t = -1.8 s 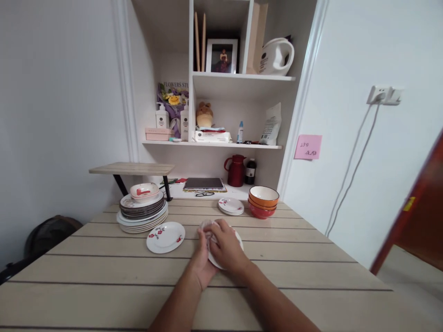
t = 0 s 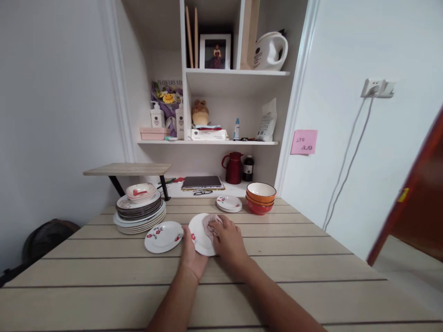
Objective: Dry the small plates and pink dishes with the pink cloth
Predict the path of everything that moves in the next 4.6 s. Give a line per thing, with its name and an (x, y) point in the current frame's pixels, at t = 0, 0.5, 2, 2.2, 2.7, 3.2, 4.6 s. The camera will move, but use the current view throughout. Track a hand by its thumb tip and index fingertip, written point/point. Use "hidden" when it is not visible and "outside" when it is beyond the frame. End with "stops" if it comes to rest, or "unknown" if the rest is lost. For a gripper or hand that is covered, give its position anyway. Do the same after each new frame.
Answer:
small white plate with red flowers: (206, 234) (206, 236) (207, 236) (199, 232) (196, 235) (199, 236) (214, 244)
pink cloth: (211, 224) (215, 229) (218, 226) (197, 239) (199, 238) (205, 236) (209, 224)
left hand: (189, 226)/(204, 219) (191, 226)/(206, 220) (191, 225)/(207, 220) (186, 226)/(203, 222) (186, 228)/(199, 222) (189, 227)/(202, 221) (205, 227)/(217, 225)
right hand: (215, 238)/(208, 229) (220, 235)/(210, 229) (223, 235)/(214, 231) (208, 248)/(199, 245) (210, 248)/(199, 245) (214, 244)/(204, 240) (217, 234)/(207, 226)

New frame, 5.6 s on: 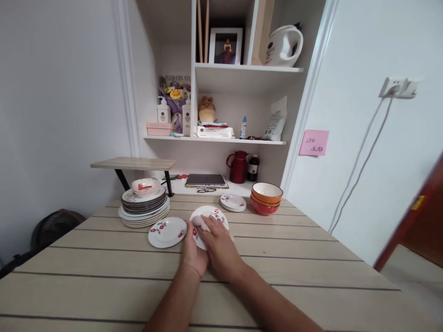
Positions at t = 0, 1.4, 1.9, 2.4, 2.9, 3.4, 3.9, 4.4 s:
small white plate with red flowers: (209, 227) (212, 234) (215, 233) (225, 229) (220, 230) (224, 230) (216, 237) (225, 226)
pink cloth: (200, 223) (208, 221) (223, 239) (227, 232) (225, 231) (234, 241) (221, 228) (229, 227)
left hand: (194, 221)/(208, 216) (207, 221)/(215, 217) (215, 225)/(220, 223) (209, 225)/(203, 214) (225, 238)/(226, 218) (234, 246)/(241, 250) (223, 238)/(232, 227) (234, 244)/(242, 235)
right hand: (207, 239)/(196, 223) (211, 239)/(204, 225) (222, 220)/(217, 224) (232, 220)/(227, 219) (228, 216)/(224, 218) (235, 213)/(226, 224) (227, 215)/(218, 223) (237, 213)/(225, 217)

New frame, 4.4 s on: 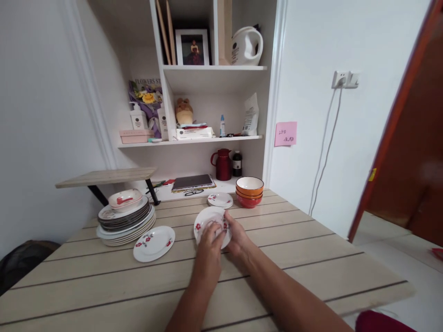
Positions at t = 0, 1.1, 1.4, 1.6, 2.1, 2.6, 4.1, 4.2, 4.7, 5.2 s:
small white plate with red flowers: (213, 228) (208, 233) (206, 235) (204, 242) (205, 233) (207, 234) (210, 221) (203, 222) (219, 243) (214, 249)
pink cloth: (215, 228) (203, 227) (221, 230) (200, 230) (221, 236) (203, 235) (197, 233) (185, 230) (203, 232) (197, 232)
left hand: (222, 244)/(229, 234) (203, 244)/(209, 225) (216, 248)/(228, 231) (199, 240)/(206, 221) (215, 246)/(225, 229) (202, 237)/(196, 220) (209, 229)/(211, 231) (195, 224)/(194, 222) (206, 237)/(199, 224) (203, 232)/(194, 218)
right hand: (223, 212)/(211, 219) (218, 215)/(207, 220) (217, 215)/(209, 226) (211, 219)/(200, 225) (216, 216)/(207, 225) (214, 218)/(207, 219) (220, 211)/(209, 216) (214, 218)/(213, 210) (214, 227)/(213, 222) (209, 234)/(209, 230)

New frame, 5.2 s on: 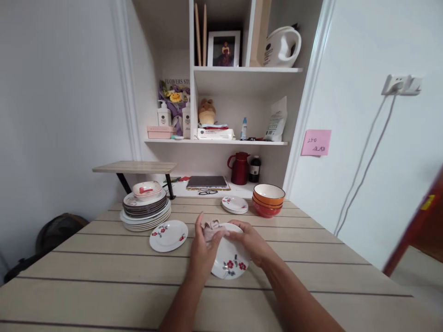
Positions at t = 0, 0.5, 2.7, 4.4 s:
small white plate with red flowers: (228, 252) (225, 235) (223, 225) (223, 231)
pink cloth: (212, 231) (210, 236) (194, 242) (202, 240)
left hand: (218, 233)/(209, 217) (214, 229)/(206, 222) (209, 226)/(207, 225) (207, 227)/(206, 222)
right hand: (225, 235)/(225, 232) (231, 219)/(232, 215) (229, 219)/(227, 214) (223, 230)/(226, 230)

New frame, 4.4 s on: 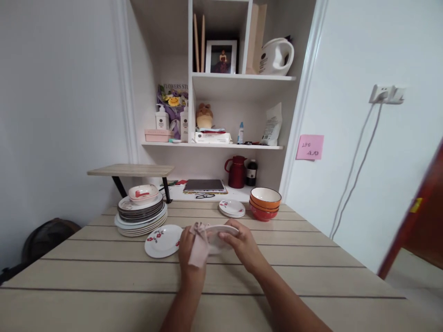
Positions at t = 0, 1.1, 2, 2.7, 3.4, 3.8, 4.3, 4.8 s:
small white plate with red flowers: (220, 235) (218, 227) (222, 235) (213, 240) (228, 230) (230, 230) (216, 243) (220, 241)
pink cloth: (199, 244) (186, 240) (199, 243) (187, 231) (207, 255) (210, 255) (214, 231) (227, 243)
left hand: (205, 231)/(203, 227) (207, 230)/(204, 228) (208, 231)/(206, 228) (201, 232)/(193, 227) (205, 236)/(195, 228) (204, 248)/(205, 242) (211, 240)/(214, 235) (222, 252)/(229, 239)
right hand: (220, 234)/(223, 235) (225, 228)/(223, 222) (220, 236)/(222, 236) (223, 225)/(214, 224) (240, 223)/(234, 219) (242, 223)/(237, 219) (226, 226)/(221, 223) (230, 223)/(225, 224)

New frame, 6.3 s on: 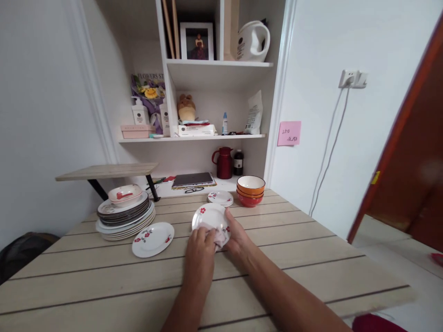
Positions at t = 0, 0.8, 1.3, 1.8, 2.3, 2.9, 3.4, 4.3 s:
small white plate with red flowers: (211, 225) (202, 237) (208, 226) (206, 231) (213, 223) (202, 241) (202, 239) (200, 244)
pink cloth: (217, 236) (193, 229) (220, 238) (198, 230) (209, 224) (196, 229) (209, 228) (200, 227)
left hand: (209, 242)/(216, 232) (188, 233)/(189, 227) (214, 243)/(217, 234) (193, 235)/(195, 225) (215, 238)/(214, 225) (194, 232)/(195, 221) (208, 237)/(214, 228) (196, 233)/(198, 222)
right hand: (225, 209)/(209, 214) (214, 216)/(199, 221) (225, 209)/(208, 213) (220, 211)/(205, 216) (230, 205)/(213, 206) (212, 216)/(198, 223) (214, 214)/(199, 222) (210, 217)/(195, 225)

